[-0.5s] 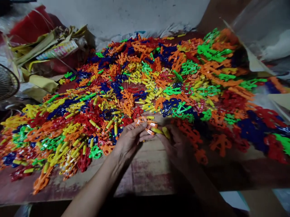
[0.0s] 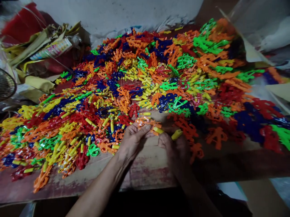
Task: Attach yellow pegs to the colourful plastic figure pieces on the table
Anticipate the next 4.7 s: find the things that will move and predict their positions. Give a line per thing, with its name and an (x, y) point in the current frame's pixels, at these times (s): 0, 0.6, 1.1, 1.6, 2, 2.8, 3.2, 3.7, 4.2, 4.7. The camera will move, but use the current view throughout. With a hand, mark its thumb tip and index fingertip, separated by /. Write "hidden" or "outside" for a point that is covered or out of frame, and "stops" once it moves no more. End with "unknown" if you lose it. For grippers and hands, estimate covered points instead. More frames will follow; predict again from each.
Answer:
orange plastic figure: (147, 125) (150, 127) (151, 129) (152, 128) (152, 130) (68, 92) hidden hidden hidden hidden
yellow peg: (158, 130) (159, 132) (159, 133) (160, 132) (157, 133) (65, 89) hidden hidden hidden hidden
yellow peg: (176, 134) (175, 139) (175, 140) (177, 139) (173, 141) (173, 133) (142, 120) (151, 123) (151, 121) (159, 118)
left hand: (153, 125)/(154, 126) (154, 124)/(153, 128) (152, 126)/(154, 126) (157, 127)/(157, 131) (153, 129)/(155, 131) (88, 92)/(68, 81) (138, 134)/(139, 119) (115, 121)/(118, 113) (134, 106)/(127, 91) (133, 111)/(136, 109)
right hand: (164, 131)/(163, 131) (164, 135)/(164, 134) (164, 136)/(164, 136) (164, 136)/(166, 135) (162, 135)/(161, 134) (164, 129)/(161, 130) (149, 121)/(140, 113) (156, 122)/(151, 118) (150, 123)/(152, 116) (152, 120)/(154, 114)

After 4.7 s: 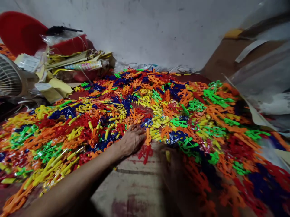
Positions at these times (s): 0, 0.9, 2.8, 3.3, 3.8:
orange plastic figure: (148, 136) (155, 146) hidden hidden hidden
yellow peg: hidden hidden (166, 164) (171, 168) (158, 142)
left hand: (142, 138)/(145, 137) (157, 150)/(154, 153) (117, 120)/(113, 124) (135, 123)/(130, 118) (104, 101)/(103, 96)
right hand: (160, 155)/(163, 148) (175, 152)/(173, 152) (156, 159)/(152, 162) (158, 162)/(159, 171) (150, 138)/(150, 141)

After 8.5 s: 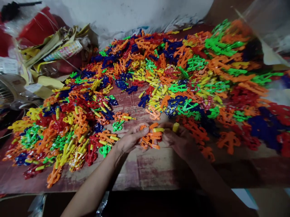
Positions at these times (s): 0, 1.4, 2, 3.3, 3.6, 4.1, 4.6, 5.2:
orange plastic figure: (150, 137) (120, 127) (148, 136) (142, 143) (84, 117) hidden hidden hidden
yellow peg: (159, 130) (124, 119) hidden hidden hidden hidden hidden hidden
yellow peg: (176, 127) (165, 123) (157, 134) (149, 140) hidden hidden hidden hidden
left hand: (150, 129)/(147, 133) (123, 124)/(124, 123) (152, 137)/(155, 136) (149, 144)/(150, 145) (97, 119)/(94, 114) (118, 113)/(120, 111) (83, 112)/(76, 102) (114, 125)/(119, 120)
right hand: (163, 129)/(158, 128) (159, 126)/(159, 129) (160, 132)/(159, 132) (148, 136)/(151, 142) (149, 130)/(148, 127) (150, 134)/(148, 134) (154, 131)/(151, 130) (156, 139)/(150, 132)

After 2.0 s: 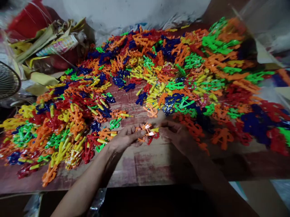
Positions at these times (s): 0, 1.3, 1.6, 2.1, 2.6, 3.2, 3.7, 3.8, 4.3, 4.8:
red plastic figure: (153, 137) (153, 137) (153, 137) (153, 137) (150, 135) (150, 135) (145, 124) (143, 116) (134, 109) (136, 109)
orange plastic figure: (145, 132) (139, 140) (79, 114) hidden hidden hidden hidden hidden hidden hidden
yellow peg: (155, 130) (146, 137) hidden hidden hidden hidden hidden hidden hidden hidden
orange figure with yellow peg: (119, 114) (119, 114) (119, 114) (118, 108) hidden hidden hidden hidden hidden hidden
left hand: (149, 133)/(152, 132) (146, 140)/(147, 141) (93, 116)/(90, 111) (115, 110)/(117, 108) (79, 109)/(71, 98) (111, 122)/(116, 117) (151, 125)/(151, 124) (153, 118)/(151, 117) (137, 106)/(136, 106) (134, 104)/(136, 106)
right hand: (157, 128)/(156, 129) (146, 132)/(148, 138) (146, 127)/(145, 124) (148, 130)/(145, 131) (151, 127)/(149, 126) (153, 135)/(148, 128) (148, 131)/(145, 130) (165, 128)/(160, 127) (154, 97)/(151, 98) (149, 102)/(147, 99)

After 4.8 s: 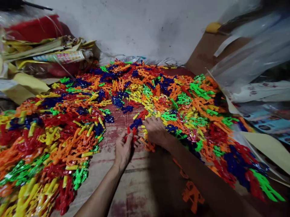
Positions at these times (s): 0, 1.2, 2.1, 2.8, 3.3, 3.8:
red plastic figure: (132, 133) (131, 133) (139, 158) (140, 170) (141, 177) (102, 148)
yellow peg: hidden hidden (155, 155) (147, 164) (147, 171) (109, 145)
yellow peg: hidden hidden hidden (161, 158) (164, 164) (157, 158)
left hand: (134, 132)/(134, 133) (132, 132)/(133, 132) (141, 161)/(140, 163) (141, 172)/(139, 171) (147, 176)/(142, 176) (105, 155)/(102, 155)

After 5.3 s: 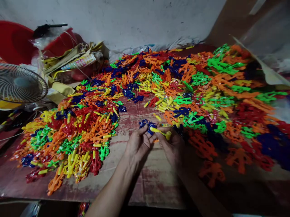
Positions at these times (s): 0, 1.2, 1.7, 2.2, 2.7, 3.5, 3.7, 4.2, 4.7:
dark blue plastic figure: (148, 127) (150, 130) (151, 129) (154, 131) (155, 132) hidden hidden hidden hidden
yellow peg: (155, 130) (158, 135) (161, 134) (162, 134) (162, 134) hidden hidden hidden hidden
dark blue plastic figure: (138, 98) (138, 98) (138, 98) (138, 98) (138, 98) (138, 98) (138, 98) (140, 97) (139, 114)
yellow peg: (168, 136) (168, 149) (177, 148) (180, 146) (180, 145) (181, 139) (168, 135) (177, 141) hidden
left hand: (148, 126)/(152, 122) (152, 131)/(155, 131) (156, 131)/(155, 134) (153, 134)/(155, 134) (153, 136)/(156, 135) unknown
right hand: (157, 132)/(157, 132) (160, 140)/(158, 136) (164, 138)/(162, 135) (166, 137)/(163, 134) (167, 138)/(164, 135) (170, 133)/(167, 132) (164, 134)/(163, 133) (170, 134)/(164, 132) unknown

